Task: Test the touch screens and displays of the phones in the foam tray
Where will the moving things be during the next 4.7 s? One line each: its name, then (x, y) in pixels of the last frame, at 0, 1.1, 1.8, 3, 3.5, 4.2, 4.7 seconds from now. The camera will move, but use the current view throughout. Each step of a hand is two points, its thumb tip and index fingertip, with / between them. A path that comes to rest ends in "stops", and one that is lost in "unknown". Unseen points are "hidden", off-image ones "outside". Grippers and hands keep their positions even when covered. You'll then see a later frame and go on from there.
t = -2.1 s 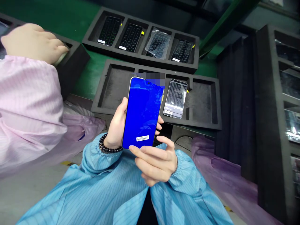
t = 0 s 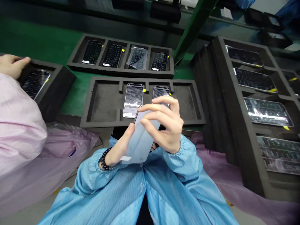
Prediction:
smartphone with white label: (140, 136) (132, 121) (133, 122) (134, 122) (134, 122) (132, 124) (103, 100)
clear protective film: (137, 136) (130, 123) (132, 122) (132, 122) (132, 122) (132, 124) (102, 98)
left hand: (134, 121)/(156, 132) (116, 106)/(144, 114) (119, 106)/(146, 120) (118, 106)/(147, 119) (119, 106)/(147, 120) (120, 109)/(144, 117) (91, 85)/(111, 90)
right hand: (143, 116)/(144, 124) (139, 174)/(127, 166) (139, 175)/(128, 165) (144, 180)/(132, 169) (140, 179)/(131, 168) (155, 146)/(146, 134) (201, 107)/(208, 97)

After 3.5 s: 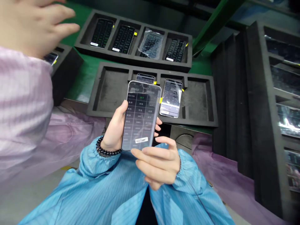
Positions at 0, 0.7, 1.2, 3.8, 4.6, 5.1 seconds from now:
smartphone with white label: (142, 116) (139, 119) (111, 89) outside hidden hidden
black foam tray: (157, 95) (157, 95) (157, 95) hidden outside outside
black foam tray with four phones: (137, 41) (137, 41) (137, 41) (137, 41) (136, 50) (145, 74)
clear protective film: (142, 117) (141, 119) (110, 87) hidden hidden hidden
left hand: (129, 98)/(158, 117) (130, 101)/(153, 113) (99, 72)/(120, 79) (98, 88)/(103, 87) (115, 80)/(119, 79) (141, 96)/(146, 91)
right hand: (146, 178)/(136, 165) (166, 147)/(156, 133) (218, 108)/(228, 97) unknown

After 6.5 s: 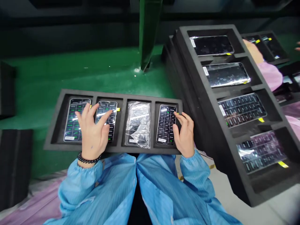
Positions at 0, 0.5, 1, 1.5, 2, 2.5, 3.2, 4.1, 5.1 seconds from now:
left hand: (107, 124)/(111, 112) (92, 125)/(93, 110) (83, 141)/(88, 125) (93, 145)/(92, 129) (94, 146)/(93, 131) (92, 147)/(85, 132) (83, 126)/(86, 109) (92, 105)/(95, 99) (88, 147)/(85, 130)
right hand: (175, 125)/(175, 114) (181, 136)/(182, 125) (168, 122)/(162, 115) (158, 130)/(152, 123) (157, 130)/(153, 123) (158, 130)/(155, 121) (167, 115)/(160, 110) (161, 129)/(155, 123) (161, 127)/(156, 121)

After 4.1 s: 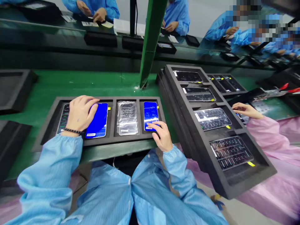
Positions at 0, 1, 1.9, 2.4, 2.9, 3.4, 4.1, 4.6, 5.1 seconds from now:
smartphone with yellow tab: (151, 116) (151, 116) (151, 117) (135, 141) (123, 167) (121, 177) (125, 172) (123, 180) (123, 178)
clear protective film: hidden hidden (151, 118) (135, 142) (122, 176) (116, 196) (101, 169) (82, 169) (74, 168)
left hand: (96, 106)/(98, 103) (82, 144)/(83, 129) (124, 128)/(127, 117) (115, 139)/(143, 139) (101, 165)/(133, 162) (87, 183)/(127, 173) (116, 160)/(135, 155) (103, 160)/(127, 148) (103, 160)/(126, 148)
right hand: (152, 132)/(147, 127) (152, 132)/(148, 125) (151, 99)/(150, 105) (137, 118)/(137, 122) (123, 183)/(134, 177) (127, 222)/(136, 202) (135, 141)/(124, 145) (131, 143)/(119, 140) (126, 141)/(121, 138)

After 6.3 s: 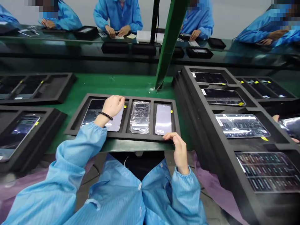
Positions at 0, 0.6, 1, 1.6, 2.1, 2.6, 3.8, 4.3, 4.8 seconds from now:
smartphone with yellow tab: (114, 116) (115, 114) (133, 148) (138, 171) (138, 170) (144, 164) (144, 163) (115, 132) (117, 114)
clear protective film: hidden (116, 114) (134, 148) (136, 181) (137, 181) (138, 166) (119, 162) (115, 132) (117, 114)
left hand: (128, 96)/(129, 97) (115, 113)/(113, 106) (128, 142)/(127, 135) (127, 170)/(123, 157) (128, 168)/(125, 158) (140, 159)/(138, 149) (133, 154)/(141, 144) (103, 122)/(118, 122) (100, 113)/(107, 107)
right hand: (174, 135)/(167, 141) (171, 133)/(164, 139) (153, 133)/(149, 133) (144, 202)/(146, 194) (146, 187)/(147, 182) (135, 140)/(138, 149) (148, 132)/(135, 131) (176, 137)/(171, 142) (170, 136)/(163, 136)

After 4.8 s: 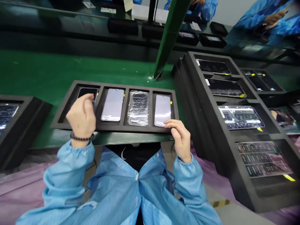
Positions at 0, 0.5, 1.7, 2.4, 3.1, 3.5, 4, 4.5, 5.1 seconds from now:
left hand: (92, 104)/(101, 97) (104, 130)/(105, 116) (102, 129)/(101, 113) (103, 129)/(104, 115) (102, 130)/(98, 113) (101, 129)/(98, 112) (116, 104)/(114, 95) (114, 104)/(113, 93) (116, 115)/(112, 99)
right hand: (171, 128)/(164, 128) (160, 129)/(156, 120) (160, 129)/(160, 117) (160, 129)/(158, 118) (160, 129)/(161, 116) (160, 129)/(160, 116) (170, 115)/(176, 103) (159, 118)/(174, 101) (170, 121)/(180, 109)

